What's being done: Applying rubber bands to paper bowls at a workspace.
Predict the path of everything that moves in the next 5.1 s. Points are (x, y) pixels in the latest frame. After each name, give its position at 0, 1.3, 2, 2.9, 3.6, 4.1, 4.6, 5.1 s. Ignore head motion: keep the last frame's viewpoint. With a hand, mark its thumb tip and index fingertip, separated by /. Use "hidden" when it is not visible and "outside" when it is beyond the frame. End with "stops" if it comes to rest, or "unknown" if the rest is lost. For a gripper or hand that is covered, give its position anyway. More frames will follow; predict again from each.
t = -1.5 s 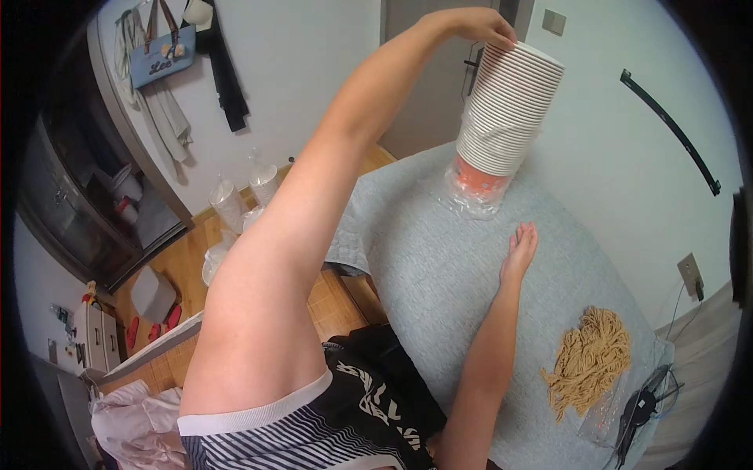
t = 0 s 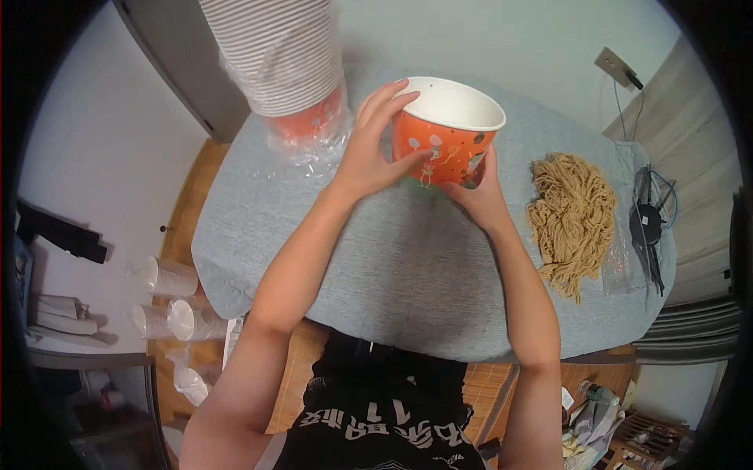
tan string strand: hidden hidden hidden hidden hidden (607, 193) (649, 175) (579, 203)
left hand: (430, 154)/(417, 95) (411, 159)/(414, 148) (405, 145)/(409, 135) (451, 239)/(472, 228) (449, 238)/(462, 230) (448, 226)/(453, 217) (448, 215)/(456, 208) (446, 266)/(463, 204)
right hand: (438, 184)/(477, 132) (426, 187)/(485, 128) (446, 187)/(516, 148) (590, 255)/(590, 248) (631, 233)/(634, 233) (610, 189)/(612, 190) (688, 144)/(683, 139) (460, 248)/(454, 238)

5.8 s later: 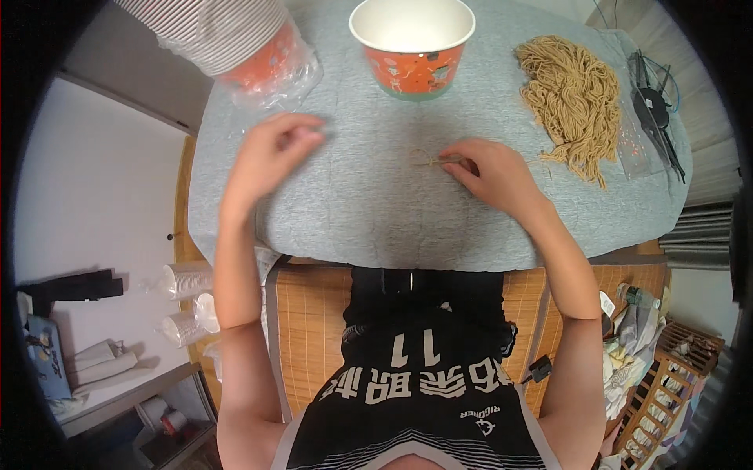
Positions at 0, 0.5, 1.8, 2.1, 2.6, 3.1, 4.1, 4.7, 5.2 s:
orange paper bowl: (412, 45) (412, 45) (411, 38) (429, 35) (429, 35) (429, 34) (430, 26) (433, 35) (419, 32)
tan string strand: (431, 160) (494, 172) (327, 142) (319, 138) (315, 142) (313, 142) (313, 140) (416, 54) (409, 53)
left hand: (320, 142)/(318, 130) (476, 163)/(484, 143) (451, 132)/(448, 126) (421, 77)/(417, 79) (401, 60)/(399, 61) (401, 56)/(399, 57) (409, 56)/(409, 57) (404, 60)/(404, 55) (407, 62)/(410, 59)
right hand: (452, 169)/(448, 155) (549, 174)/(551, 153) (451, 59)/(443, 38) (429, 28)/(422, 24) (426, 34)/(416, 33) (423, 37)/(412, 36) (415, 49)/(418, 49) (410, 77)/(410, 67) (423, 57)/(414, 63)

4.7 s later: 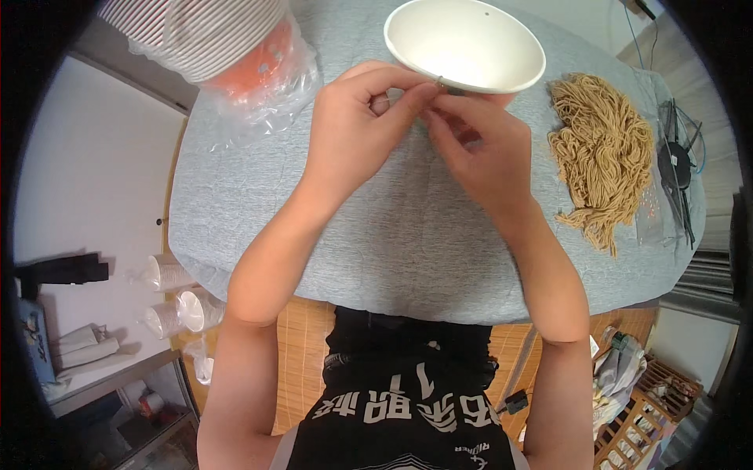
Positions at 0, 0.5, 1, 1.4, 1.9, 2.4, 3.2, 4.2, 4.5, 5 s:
orange paper bowl: (464, 59) (448, 51) (459, 51) (460, 50) (456, 49) (463, 58) (461, 59) (457, 71) (455, 70) (442, 69)
tan string strand: (440, 85) (431, 82) (428, 88) (430, 81) (426, 83) (441, 83) (467, 151) (447, 100) (439, 92) (383, 76)
left hand: (424, 91)/(424, 83) (427, 94)/(431, 89) (420, 86)/(412, 80) (420, 75)/(423, 82) (418, 76)/(421, 77) (432, 83)/(437, 81) (438, 106)/(438, 91) (430, 99)/(432, 85) (423, 100)/(432, 80) (383, 61)/(383, 55)
right hand: (428, 115)/(430, 101) (449, 90)/(435, 95) (445, 92)/(430, 95) (435, 97)/(420, 94) (437, 96)/(429, 96) (461, 96)/(466, 90) (459, 103)/(455, 87) (461, 87)/(449, 91) (454, 82)/(442, 89) (415, 105)/(414, 98)

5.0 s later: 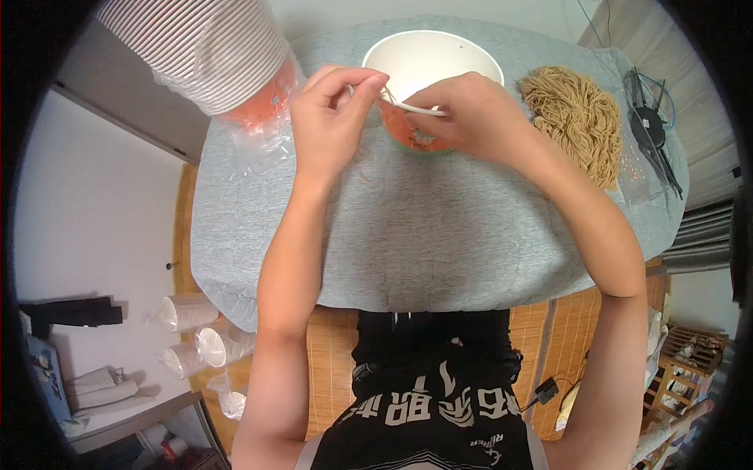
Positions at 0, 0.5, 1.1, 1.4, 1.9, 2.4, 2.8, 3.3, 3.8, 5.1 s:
orange paper bowl: (429, 85) (432, 87) (430, 88) (433, 98) (465, 94) (459, 69) (459, 69) (459, 69) (459, 69) (453, 71)
tan string strand: (384, 96) (376, 123) (363, 110) (347, 95) (424, 80) (411, 41) (415, 50) (406, 47) (411, 51) (409, 62)
left hand: (382, 84)/(381, 80) (381, 77)/(388, 70) (323, 102)/(329, 80) (324, 92)/(326, 65) (380, 97)/(371, 117) (331, 68)/(340, 99) (343, 72)/(355, 98) (346, 78)/(361, 91) (358, 79)/(377, 83) (417, 100)/(410, 99)
right hand: (412, 116)/(410, 112) (395, 101)/(395, 93) (404, 112)/(397, 103) (509, 107)/(477, 82) (453, 130)/(443, 114) (451, 121)/(445, 97) (405, 150)/(392, 143) (422, 142)/(419, 140) (421, 137)/(415, 127) (466, 57)/(456, 54)

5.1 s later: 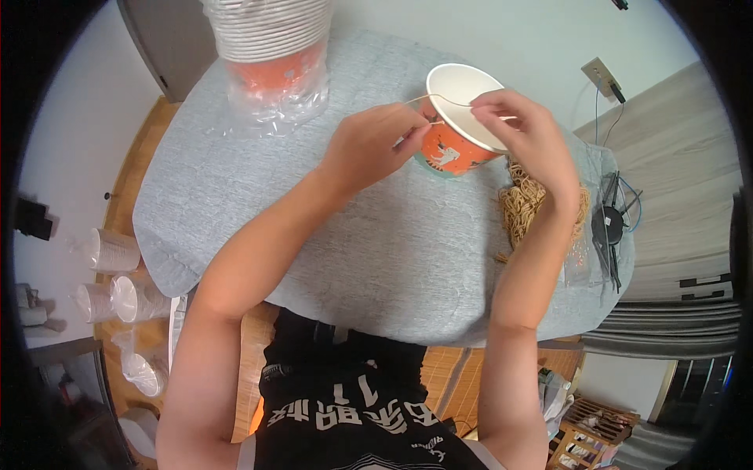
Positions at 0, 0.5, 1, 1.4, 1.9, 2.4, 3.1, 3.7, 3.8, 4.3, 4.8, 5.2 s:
orange paper bowl: (467, 121) (465, 121) (466, 121) (467, 121) (460, 117) (468, 124) (460, 104) (462, 105) (459, 103) (457, 108) (462, 118) (462, 119)
tan string strand: (433, 96) (428, 95) (430, 94) (429, 96) (433, 94) (446, 101) (444, 87) (444, 84) (441, 83) (433, 85) (438, 90) (439, 96)
left hand: (422, 133)/(417, 129) (425, 134)/(420, 131) (426, 141)/(419, 136) (430, 134)/(428, 128) (428, 136)/(431, 126) (424, 135)/(422, 126) (422, 130)/(417, 125) (426, 128)/(424, 124) (423, 128)/(421, 126) (425, 131)/(420, 125) (433, 127)/(433, 125) (433, 134)/(435, 134)
right hand: (484, 115)/(476, 107) (464, 115)/(454, 110) (461, 120)/(450, 114) (453, 125)/(443, 121) (451, 118)/(462, 118) (416, 154)/(418, 142) (437, 134)/(429, 144) (430, 142)/(414, 138) (432, 143)/(416, 140) (418, 149)/(419, 141) (459, 141)/(466, 138) (445, 144)/(436, 141)

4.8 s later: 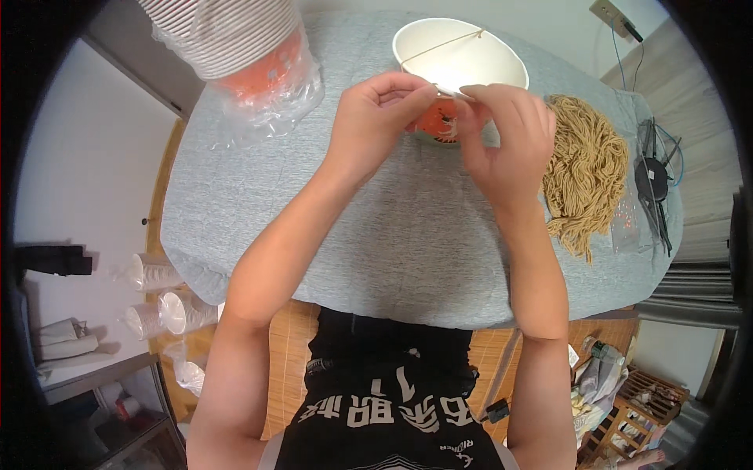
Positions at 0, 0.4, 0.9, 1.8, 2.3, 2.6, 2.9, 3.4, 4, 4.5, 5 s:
orange paper bowl: (458, 76) (459, 78) (473, 84) (461, 84) (455, 91) (468, 96) (473, 106) (477, 104) (482, 103) (470, 104) (485, 39)
tan string strand: (424, 52) (427, 58) (446, 68) (435, 71) (429, 70) (432, 80) (431, 82) (454, 82) (465, 70) (444, 41) (490, 22)
left hand: (430, 93)/(432, 91) (432, 101)/(436, 101) (446, 117)/(448, 111) (437, 121)/(435, 110) (427, 110)/(423, 102) (433, 118)/(429, 108) (433, 115)/(434, 102) (415, 97)/(416, 88) (442, 64)/(463, 38) (393, 50)/(405, 28) (407, 98)/(400, 48)
right hand: (461, 102)/(467, 97) (445, 109)/(438, 108) (456, 114)/(461, 105) (454, 123)/(454, 107) (452, 100)/(448, 100) (456, 106)/(449, 115) (452, 109)/(445, 116) (438, 129)/(429, 108) (423, 111)/(424, 108) (474, 138)/(474, 131) (503, 54)/(496, 39)

